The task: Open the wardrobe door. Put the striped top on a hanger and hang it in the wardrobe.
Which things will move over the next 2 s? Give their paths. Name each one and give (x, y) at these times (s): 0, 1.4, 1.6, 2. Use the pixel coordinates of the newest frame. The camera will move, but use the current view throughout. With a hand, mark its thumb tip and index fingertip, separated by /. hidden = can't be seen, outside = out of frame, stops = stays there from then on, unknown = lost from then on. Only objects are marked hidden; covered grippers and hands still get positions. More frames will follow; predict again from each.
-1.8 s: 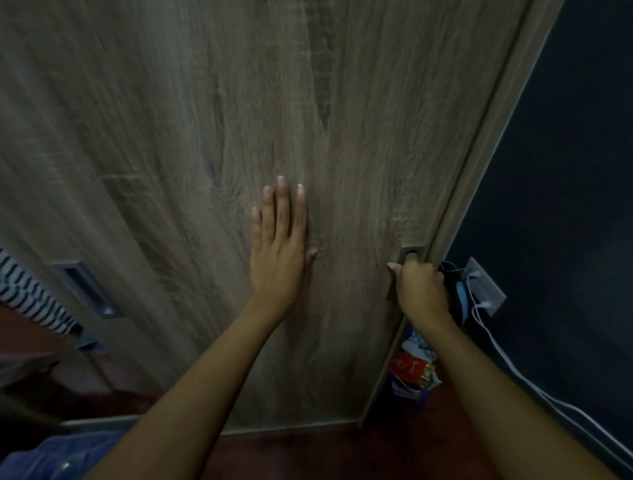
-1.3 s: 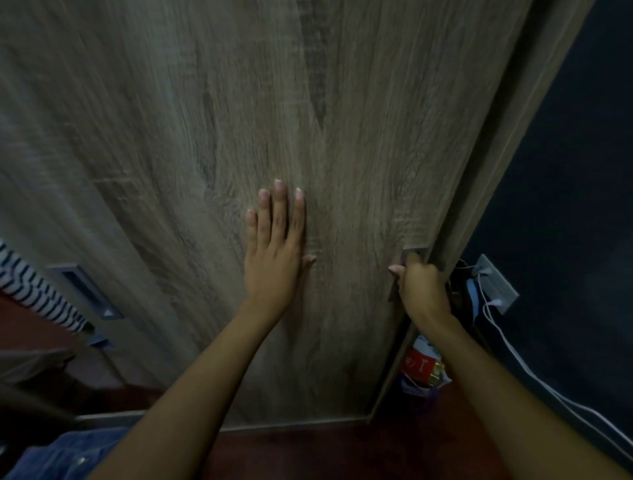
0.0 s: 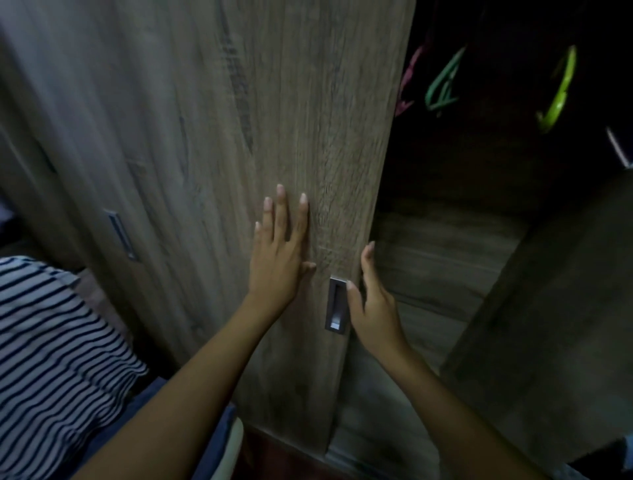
wooden sliding wardrobe door: (223, 178) (159, 161) (172, 169) (172, 169)
left hand: (318, 268)/(299, 199) (221, 243)/(204, 193) (163, 267)/(149, 236) outside
right hand: (348, 281)/(375, 241) (261, 282)/(270, 236) (228, 327)/(232, 294) (94, 352)/(81, 348)

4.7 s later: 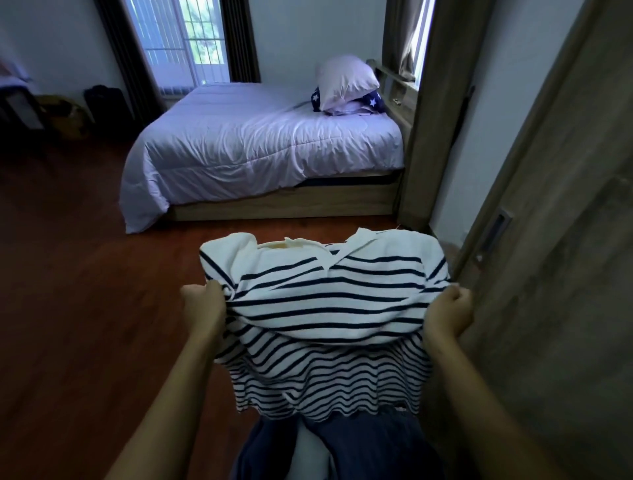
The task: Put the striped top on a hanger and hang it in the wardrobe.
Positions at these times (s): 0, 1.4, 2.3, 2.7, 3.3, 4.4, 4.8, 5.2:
black and white striped top: (326, 322) (336, 309) (333, 328) (340, 342) outside hidden hidden hidden
left hand: (212, 286)/(209, 292) (344, 241)/(350, 215) (332, 239)/(329, 231) (274, 229)/(278, 232) (408, 195)/(396, 251) unknown
right hand: (454, 289)/(451, 288) (428, 223)/(425, 218) (438, 197)/(431, 174) (476, 199)/(464, 174) outside unknown

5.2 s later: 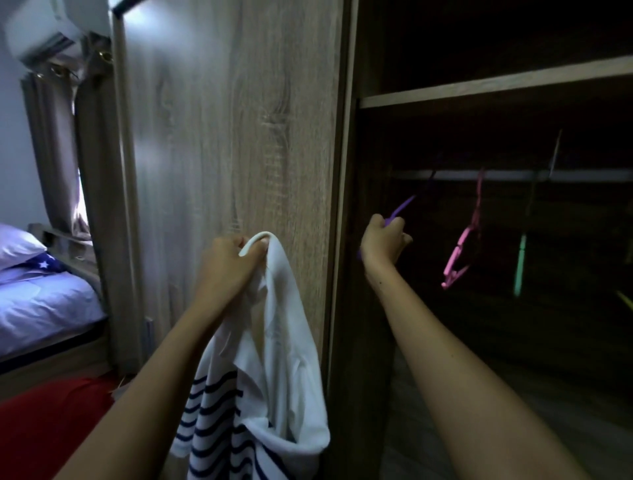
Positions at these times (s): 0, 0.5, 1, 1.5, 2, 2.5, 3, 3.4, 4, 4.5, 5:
black and white striped top: (252, 381) (194, 435) outside outside outside outside outside outside outside outside outside
purple plastic hanger: (401, 208) (402, 221) (212, 357) (169, 476) (148, 465) (107, 425) (114, 422) (87, 407) (7, 456) (36, 473) (36, 454)
left hand: (265, 236)/(256, 260) (194, 243)/(181, 276) (96, 322)/(80, 347) (40, 369)/(31, 385) (68, 375)/(63, 379) (65, 392)/(72, 384) (27, 423)/outside outside outside outside outside
right hand: (378, 219)/(383, 217) (318, 317)/(327, 295) outside outside outside outside (195, 449)/(190, 424) outside (177, 453)/(176, 462) (201, 418)/(198, 418) (166, 436)/(165, 409)

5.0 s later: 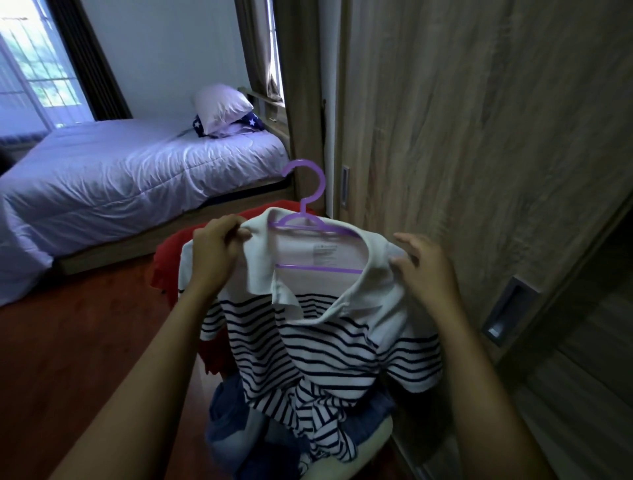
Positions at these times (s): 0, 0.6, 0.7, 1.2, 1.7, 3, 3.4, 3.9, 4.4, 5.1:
black and white striped top: (316, 332) (315, 344) (316, 345) (317, 344) (320, 342) (317, 331) (323, 329) (335, 320) (362, 300) (505, 407)
purple plastic hanger: (307, 236) (317, 250) (318, 256) (311, 249) (314, 240) (334, 221) (329, 217) (340, 183) (363, 148) (584, 234)
left hand: (239, 233)/(248, 227) (246, 244)/(256, 239) (250, 247)/(259, 244) (238, 246)/(253, 238) (248, 237)/(257, 231) (201, 224)/(209, 228) (244, 205)/(250, 183) (264, 170)/(264, 176) (287, 149)/(283, 140) (449, 242)/(432, 209)
right hand: (393, 255)/(391, 235) (405, 256)/(397, 268) (406, 252)/(398, 265) (390, 267)/(379, 262) (386, 252)/(385, 252) (398, 234)/(397, 239) (392, 231)/(391, 233) (455, 182)/(433, 178) (464, 161)/(464, 164) outside

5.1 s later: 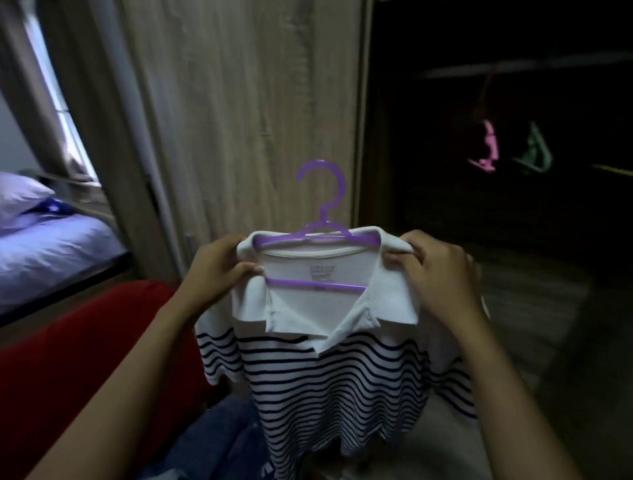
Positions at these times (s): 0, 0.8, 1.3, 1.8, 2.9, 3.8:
black and white striped top: (331, 356) (484, 409) (420, 270) (410, 208) (397, 227) (321, 332)
purple plastic hanger: (320, 242) (463, 262) (434, 138) hidden hidden hidden
left hand: (263, 268)/(251, 251) (373, 250)/(373, 231) (344, 161)/(341, 131) (340, 117)/(329, 77) (331, 136)/(319, 95) (87, 336)/(103, 326)
right hand: (390, 247)/(397, 248) (523, 294)/(530, 300) (449, 144)/(442, 175) (434, 98)/(430, 100) (411, 126)/(419, 108) (186, 299)/(176, 294)

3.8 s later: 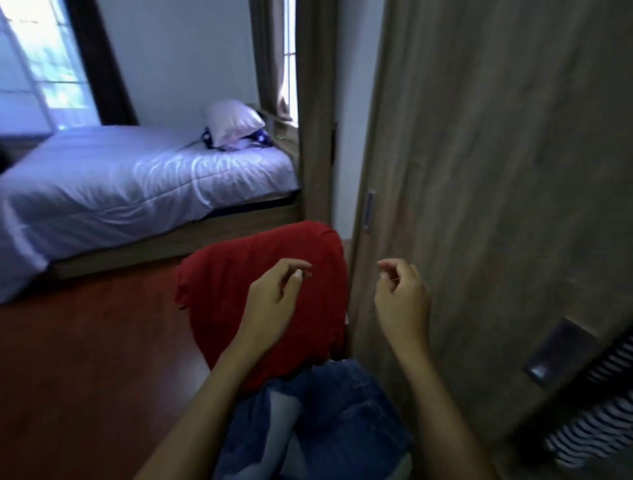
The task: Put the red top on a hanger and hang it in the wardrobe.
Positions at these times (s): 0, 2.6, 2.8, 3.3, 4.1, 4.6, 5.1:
red collared top: (262, 297) (275, 283) (269, 280) (255, 280) (271, 263) (274, 265) (270, 261)
left hand: (297, 272)/(309, 267) (285, 236)/(282, 227) (286, 239)/(288, 238) (288, 257)/(293, 254) (291, 218)/(293, 211) (279, 189)/(264, 185) (263, 208)/(254, 201)
right hand: (389, 273)/(380, 261) (345, 269)/(340, 271) (333, 247)/(335, 247) (296, 229)/(301, 226) (328, 196)/(317, 182) (338, 222)/(339, 197) (328, 169)/(324, 175)

